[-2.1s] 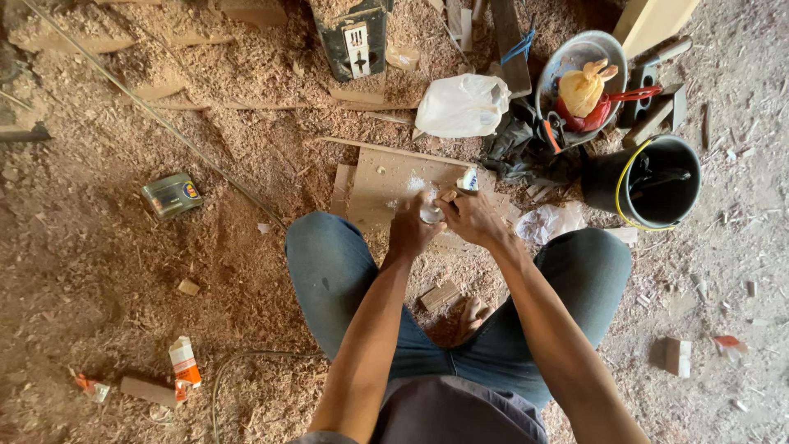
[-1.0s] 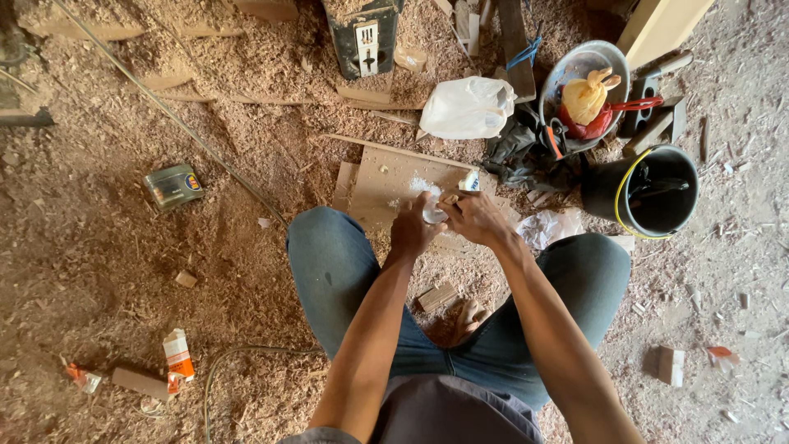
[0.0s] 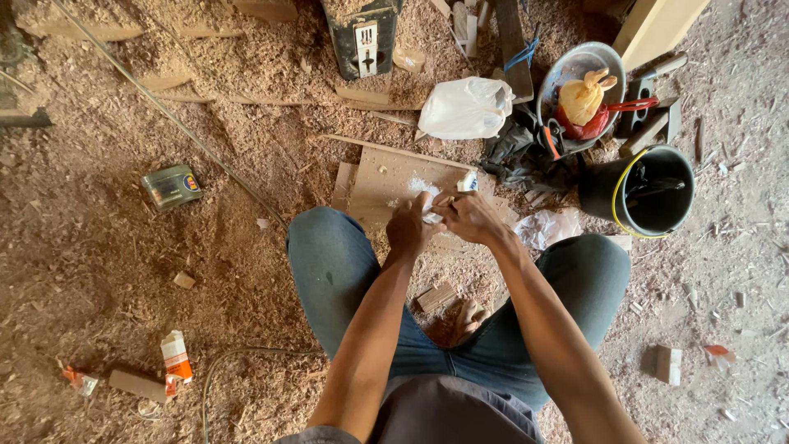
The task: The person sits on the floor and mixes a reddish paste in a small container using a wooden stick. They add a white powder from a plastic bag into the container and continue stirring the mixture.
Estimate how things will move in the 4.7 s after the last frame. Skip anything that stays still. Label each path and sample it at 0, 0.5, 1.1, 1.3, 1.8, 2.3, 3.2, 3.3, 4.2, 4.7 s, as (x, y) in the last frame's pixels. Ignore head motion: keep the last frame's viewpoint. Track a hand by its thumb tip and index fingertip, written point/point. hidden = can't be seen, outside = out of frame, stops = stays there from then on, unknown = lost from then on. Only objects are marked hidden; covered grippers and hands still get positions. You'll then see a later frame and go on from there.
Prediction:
flat wooden stirring stick: (445, 200) (443, 202) (446, 205) (445, 211) (447, 208) (449, 212) (446, 207) (443, 204) (453, 205) (447, 218)

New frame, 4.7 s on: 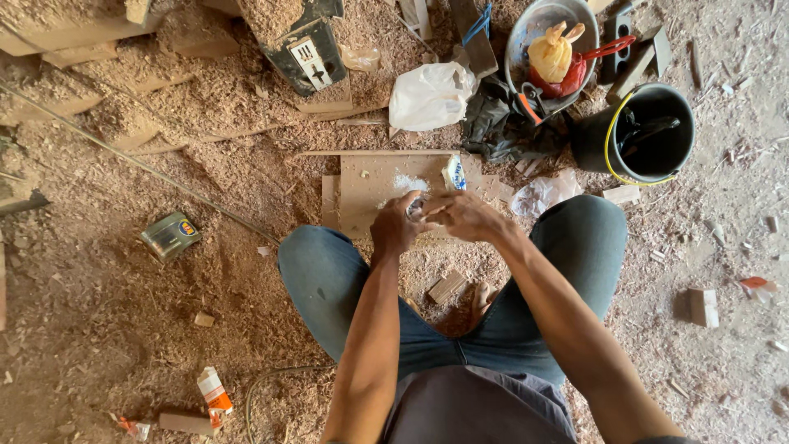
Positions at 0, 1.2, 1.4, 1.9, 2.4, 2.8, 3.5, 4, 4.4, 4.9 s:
small round plastic cup: (415, 208) (416, 209) (416, 209) (418, 208) (417, 197) (423, 196) (435, 222) (445, 228) (451, 232) (444, 223)
flat wooden stirring stick: (433, 211) (428, 202) (428, 196) (428, 191) (444, 190) (456, 192) (452, 236) (458, 245) (466, 250) (478, 245)
left hand: (433, 228)/(415, 191) (433, 225)/(417, 191) (434, 221)/(412, 188) (432, 224)/(404, 186) (436, 210)/(415, 186) (443, 207)/(420, 177) (449, 240)/(441, 209) (458, 249)/(454, 217) (463, 251)/(458, 219) (456, 238)/(447, 208)
right hand: (430, 213)/(426, 222) (429, 205)/(422, 211) (434, 201)/(425, 203) (430, 197)/(432, 202) (445, 196)/(441, 191) (458, 193)/(458, 189) (469, 251)/(467, 233) (480, 271)/(473, 242) (489, 277)/(481, 247) (505, 266)/(495, 247)

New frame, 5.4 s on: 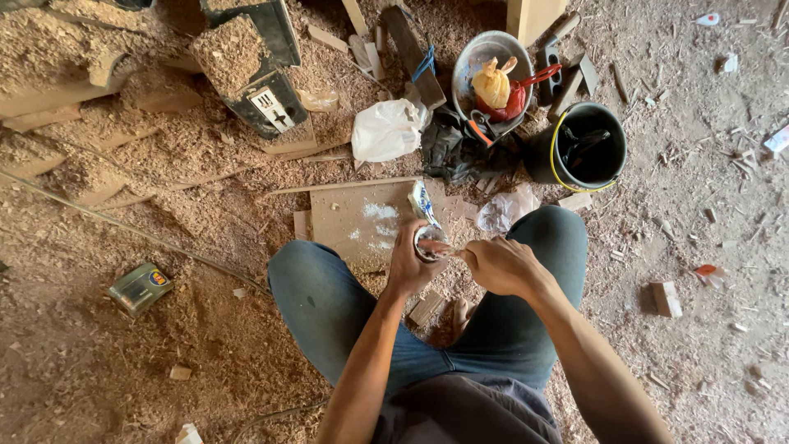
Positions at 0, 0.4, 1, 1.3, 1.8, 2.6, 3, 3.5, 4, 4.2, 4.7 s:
small round plastic cup: (429, 243) (429, 243) (423, 236) (427, 242) (432, 265) (445, 255) (439, 250) (431, 242) (429, 243) (420, 237) (437, 257)
flat wooden stirring stick: (451, 252) (445, 255) (463, 251) (465, 246) (471, 251) (467, 260) (463, 265) (475, 261) (457, 265) (475, 274) (469, 253)
left hand: (446, 254)/(429, 224) (446, 251)/(430, 223) (438, 248)/(426, 222) (445, 261)/(431, 226) (448, 264)/(441, 247) (464, 279)/(454, 246) (456, 264)/(443, 236) (450, 259)/(431, 228) (448, 255)/(432, 229) (440, 250)/(421, 224) (447, 271)/(438, 237)
right hand: (464, 250)/(472, 260) (461, 267)/(454, 261) (483, 264)/(476, 263) (477, 256)/(477, 255) (487, 258)/(487, 254) (480, 273)/(479, 264) (480, 294)/(476, 273) (488, 285)/(489, 275) (471, 283)/(473, 281) (496, 286)/(498, 288) (490, 267)/(495, 254)

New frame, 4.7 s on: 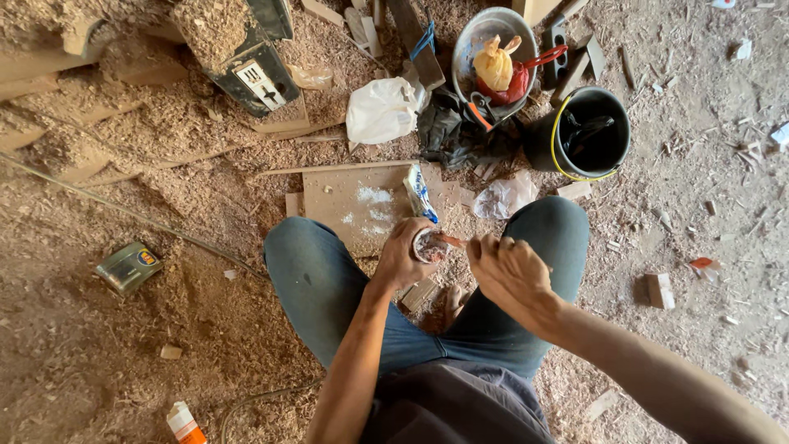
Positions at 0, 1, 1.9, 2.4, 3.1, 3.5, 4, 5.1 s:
small round plastic cup: (429, 245) (436, 241) (439, 248) (438, 246) (439, 243) (441, 245) (446, 248) (442, 241)
left hand: (439, 260)/(430, 226) (446, 251)/(433, 221) (449, 263)/(442, 227) (451, 254)/(440, 226) (450, 254)/(438, 220) (448, 260)/(441, 222) (455, 265)/(452, 228) (454, 247)/(443, 222)
right hand: (483, 257)/(488, 244) (495, 249)/(496, 258) (472, 244)/(473, 232) (485, 256)/(498, 264) (487, 240)/(473, 231) (502, 246)/(490, 243) (492, 245)/(477, 248) (470, 265)/(484, 270)

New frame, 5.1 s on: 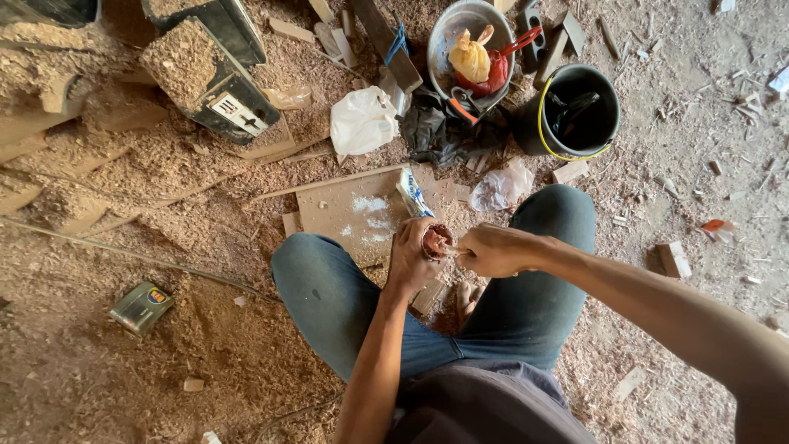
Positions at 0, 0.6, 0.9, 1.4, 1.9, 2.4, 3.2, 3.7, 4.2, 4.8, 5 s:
small round plastic cup: (436, 242) (435, 240) (430, 244) (419, 237) (413, 236) (418, 238) (426, 249) (427, 252) (403, 250) (353, 202) (344, 205)
flat wooden stirring stick: (456, 249) (439, 238) (453, 232) (449, 247) (432, 251) (448, 262) (458, 246) (446, 239) (417, 201) (341, 176) (334, 190)
white plastic bag of powder: (364, 121) (364, 121) (364, 121) (364, 121) (364, 121) (364, 121) (364, 121) (364, 121) (364, 121) (353, 109) (349, 113)
left hand: (449, 247)/(435, 222) (444, 253)/(431, 222) (442, 245)/(427, 225) (436, 241)/(416, 215) (430, 237)/(401, 210) (432, 239)/(408, 211) (435, 253)/(421, 221) (443, 261)/(428, 229) (425, 268)/(403, 231) (375, 213)/(344, 194) (366, 213)/(331, 199)
right hand: (467, 263)/(481, 267) (468, 231)/(482, 231) (480, 226)/(480, 234) (462, 251)/(494, 261) (441, 250)/(454, 278) (462, 267)/(485, 294) (494, 245)/(482, 241) (477, 246)/(480, 251) (433, 195)/(430, 174) (380, 108)/(389, 80) (360, 123)/(373, 109)

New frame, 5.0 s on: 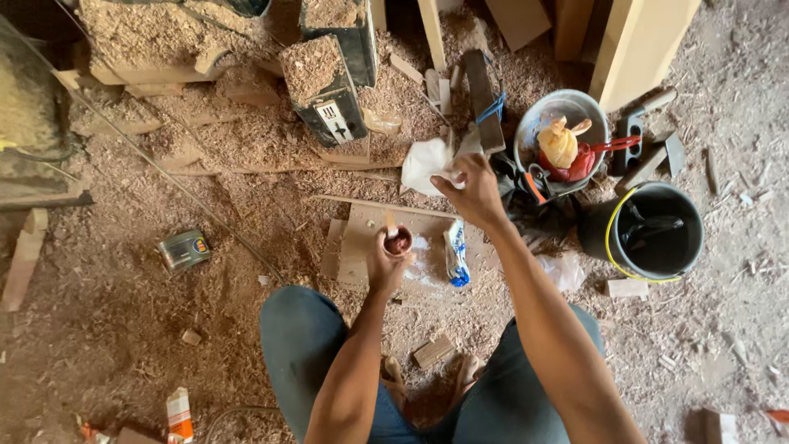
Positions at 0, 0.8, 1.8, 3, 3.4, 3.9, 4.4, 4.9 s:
flat wooden stirring stick: (392, 226) (375, 235) stops
white plastic bag of powder: (429, 166) (459, 220) (457, 203) (455, 189) (458, 197) (459, 204) (478, 192) (517, 161)
left hand: (413, 256)/(386, 231) (484, 233)/(455, 200) (435, 171)/(446, 161) (456, 171)/(461, 149) (459, 185)/(460, 176) (453, 181)/(457, 187) (447, 184)/(442, 194) (489, 285)/(484, 282)
right hand: (436, 178)/(453, 169) (467, 184)/(465, 181) (465, 178)/(469, 164) (457, 196)/(456, 175) (474, 197)/(459, 192) (463, 206)/(463, 197) (522, 166)/(519, 169) (554, 130)/(542, 123)

